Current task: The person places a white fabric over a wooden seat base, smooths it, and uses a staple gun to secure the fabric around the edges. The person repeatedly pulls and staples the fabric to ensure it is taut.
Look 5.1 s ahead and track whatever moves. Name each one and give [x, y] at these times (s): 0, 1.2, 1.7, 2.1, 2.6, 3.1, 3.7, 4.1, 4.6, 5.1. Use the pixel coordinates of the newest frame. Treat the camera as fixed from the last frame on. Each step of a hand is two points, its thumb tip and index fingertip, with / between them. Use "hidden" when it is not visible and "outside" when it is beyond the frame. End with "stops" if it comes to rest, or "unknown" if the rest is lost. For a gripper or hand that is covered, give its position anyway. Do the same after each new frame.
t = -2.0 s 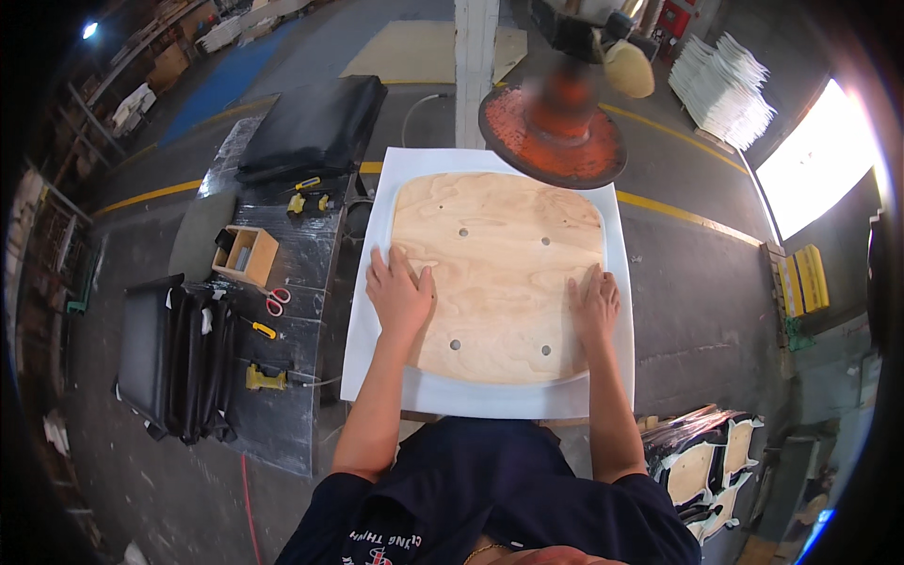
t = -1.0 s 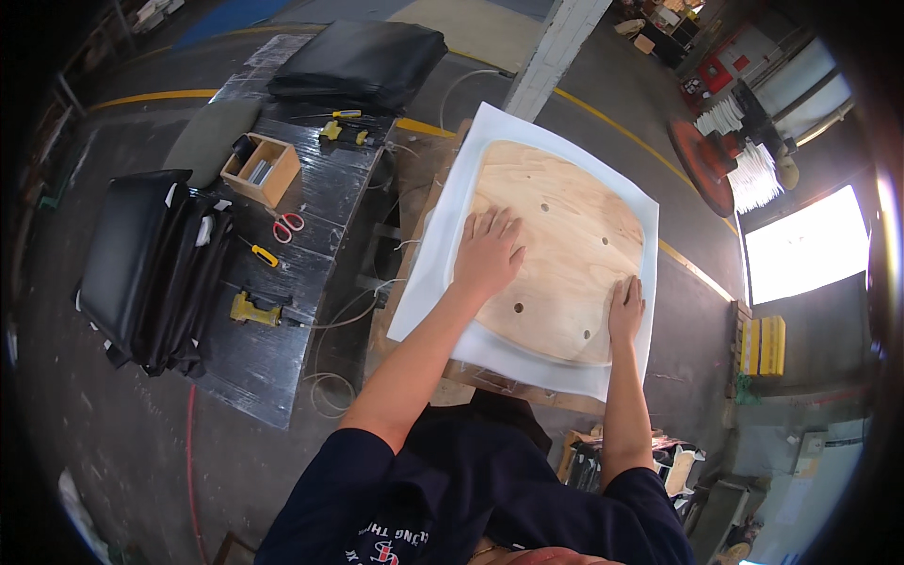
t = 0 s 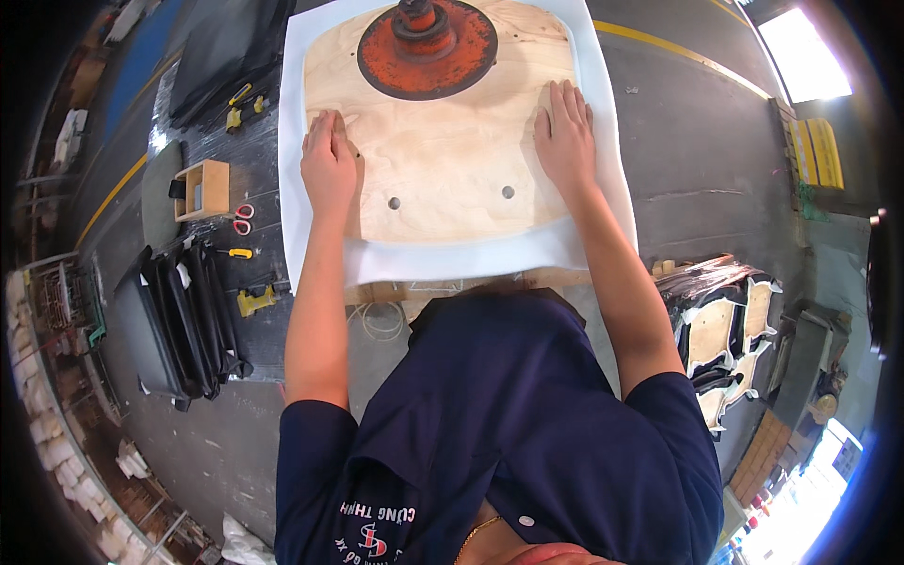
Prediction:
left hand: [336, 135]/[335, 114] [361, 142]/[354, 125] [369, 142]/[363, 135] [446, 255]/[436, 240] [439, 248]/[431, 248] [466, 236]/[451, 229] [459, 254]/[440, 246] [451, 246]/[429, 241] [452, 239]/[429, 236] [517, 304]/[512, 323]
right hand: [542, 113]/[555, 86] [532, 124]/[547, 98] [525, 132]/[537, 112] [475, 252]/[479, 239] [477, 248]/[494, 244] [486, 225]/[498, 222] [510, 250]/[525, 231] [495, 237]/[514, 224] [501, 251]/[525, 246] [599, 254]/[587, 273]

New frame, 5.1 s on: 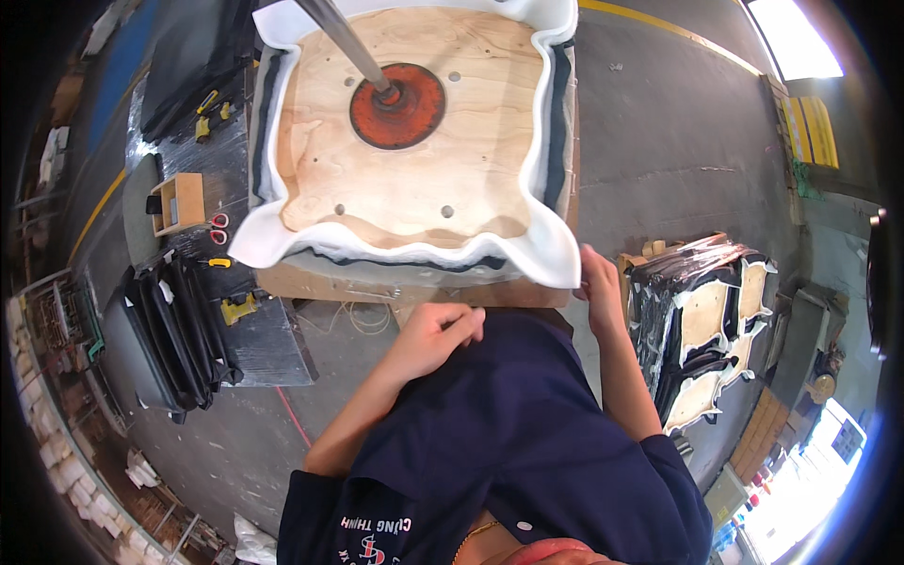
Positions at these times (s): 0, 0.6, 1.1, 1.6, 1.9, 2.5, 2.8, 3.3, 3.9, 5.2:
wooden seat base with white padding and black cover: [404, 130] [412, 136] [417, 136] [405, 129] [386, 138] [395, 145] [386, 138] [406, 133] [388, 153] [386, 142]
left hand: [480, 314]/[478, 331] [450, 264]/[489, 282] [460, 269]/[470, 300] [297, 301]/[312, 306] [321, 285]/[323, 288] [405, 292]/[402, 317] [401, 297]/[402, 322] [310, 283]/[324, 304] [394, 314]/[412, 316] [429, 315]/[427, 315]
right hand: [575, 252]/[562, 272] [509, 275]/[508, 298] [520, 268]/[524, 298] [589, 221]/[565, 220] [525, 250]/[515, 271] [444, 279]/[425, 300] [442, 285]/[428, 318] [548, 263]/[527, 268] [416, 304]/[413, 332] [445, 297]/[461, 321]

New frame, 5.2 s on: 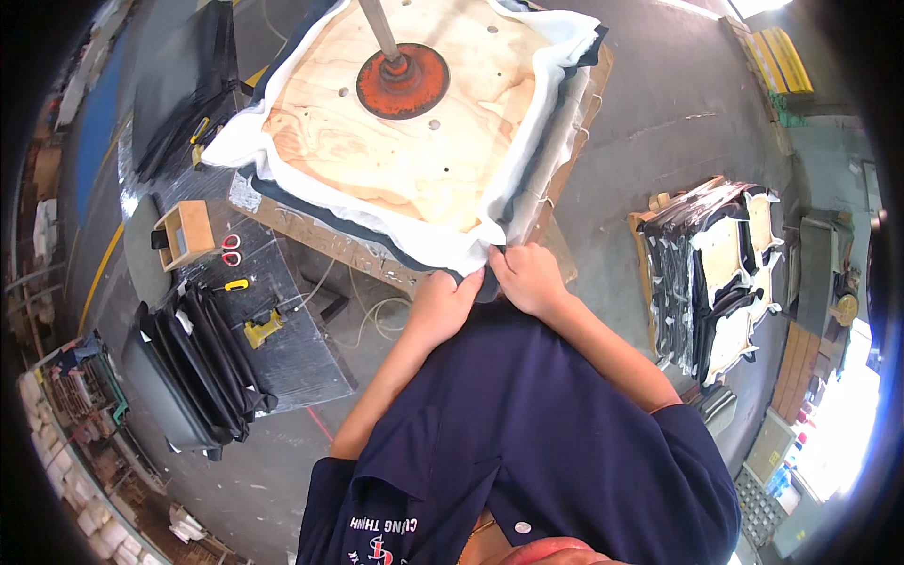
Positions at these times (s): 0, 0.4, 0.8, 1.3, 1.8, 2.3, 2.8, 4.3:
wooden seat base with white padding and black cover: [404, 113] [407, 125] [410, 121] [406, 116] [414, 130] [416, 116] [424, 119] [401, 109]
left hand: [479, 271]/[475, 276] [483, 280]/[481, 289] [478, 288]/[473, 286] [481, 280]/[462, 301] [460, 301]/[449, 306] [335, 288]/[350, 290] [393, 279]/[379, 287] [294, 323]/[291, 330]
right hand: [489, 254]/[508, 279] [513, 244]/[519, 262] [495, 214]/[532, 235] [519, 219]/[539, 239] [576, 167]/[574, 184] [599, 182]/[603, 173] [440, 274]/[446, 296] [442, 317]/[453, 282]

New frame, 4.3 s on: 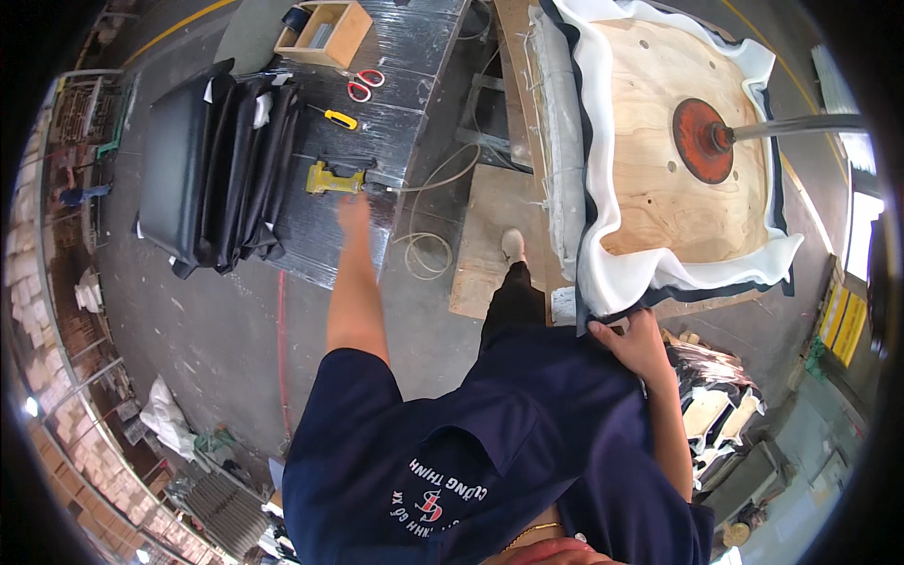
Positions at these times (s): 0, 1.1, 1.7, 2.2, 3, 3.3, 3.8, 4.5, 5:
wooden seat base with white padding and black cover: [678, 148] [690, 154] [690, 154] [676, 132] [697, 153] [706, 167] [719, 166] [690, 154] [678, 162]
yellow pneumatic staple gun: [335, 178] [401, 269] [721, 411] [716, 400] [755, 329] [746, 329] [744, 326] [758, 308] [761, 290]
left hand: [373, 192]/[363, 195] [404, 295]/[398, 265] [640, 381]/[649, 357] [541, 204]/[505, 188] [728, 277]/[726, 269] [718, 278]/[723, 261] [712, 277]/[703, 269] [720, 266]/[714, 259] [721, 267]/[717, 262]
right hand: [586, 326]/[603, 303] [478, 343]/[475, 279] [689, 393]/[713, 367] [693, 390]/[700, 381] [730, 321]/[732, 312] [717, 325]/[730, 310] [713, 333]/[729, 313] [733, 323]/[734, 330] [740, 303]/[740, 317]

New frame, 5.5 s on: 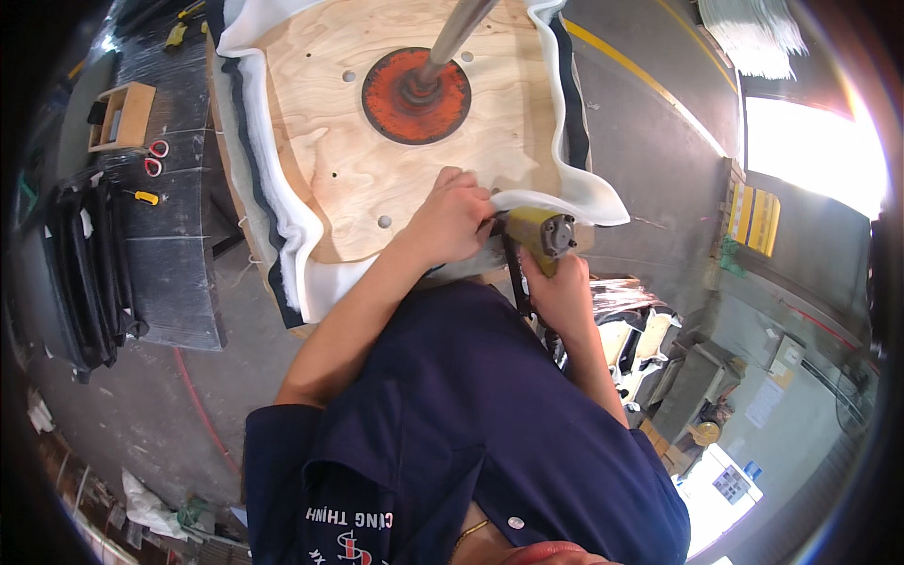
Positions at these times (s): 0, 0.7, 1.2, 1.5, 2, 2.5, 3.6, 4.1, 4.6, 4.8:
wooden seat base with white padding and black cover: [410, 130] [409, 125] [428, 145] [430, 146] [419, 137] [437, 121] [415, 120] [412, 121] [408, 115] [399, 119]
yellow pneumatic staple gun: [537, 237] [539, 224] [547, 238] [532, 258] [522, 253] [507, 269] [442, 270] [444, 258] [534, 266] [570, 201]
left hand: [487, 228]/[484, 224] [481, 221]/[476, 218] [406, 270]/[407, 256] [413, 270]/[414, 256] [415, 258]/[409, 252] [399, 254]/[386, 249] [422, 220]/[437, 166] [421, 216]/[439, 168] [413, 205]/[422, 179] [387, 189]/[389, 174]
right hand: [523, 250]/[536, 269] [524, 240]/[533, 251] [529, 252]/[532, 262] [514, 270]/[518, 277] [502, 272]/[511, 268] [489, 286]/[507, 265] [427, 284]/[438, 317] [423, 275]/[437, 299] [517, 284]/[521, 296] [556, 235]/[575, 197]

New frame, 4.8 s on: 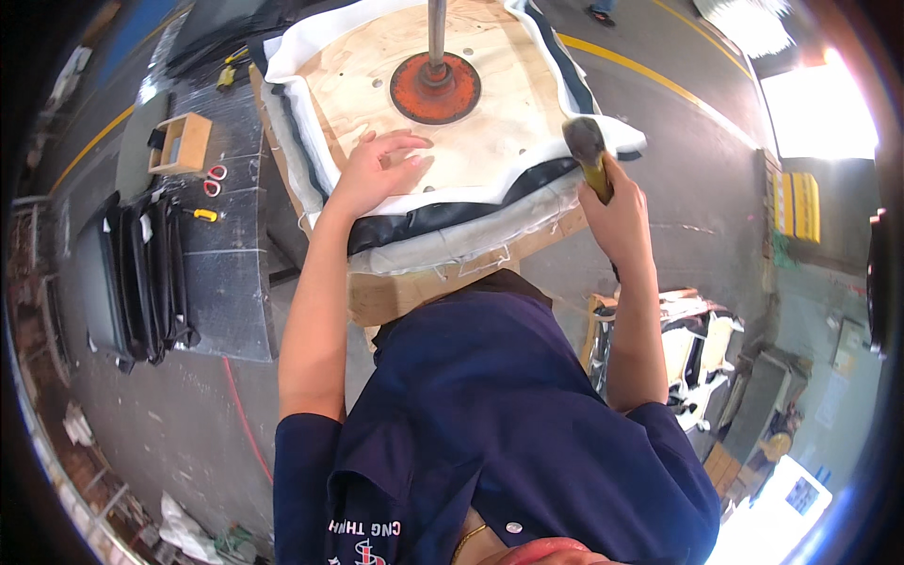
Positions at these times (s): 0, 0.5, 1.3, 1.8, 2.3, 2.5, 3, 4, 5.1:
yellow pneumatic staple gun: [590, 155] [531, 130] [531, 130] [538, 114] [583, 200] [569, 199] [568, 184] [562, 198] [555, 203]
left hand: [425, 165]/[427, 155] [486, 226]/[483, 207] [499, 207]/[491, 203] [529, 200]/[514, 185] [521, 194]/[513, 193] [520, 195]/[513, 193] [523, 195]/[516, 192] [512, 201]/[508, 196] [504, 205]/[499, 198]
right hand: [584, 188]/[595, 153] [515, 197]/[508, 183] [513, 190]/[519, 187] [545, 144]/[562, 113] [573, 216]/[573, 235] [559, 216]/[565, 231] [557, 204]/[569, 222] [549, 216]/[561, 232] [539, 222]/[551, 237]

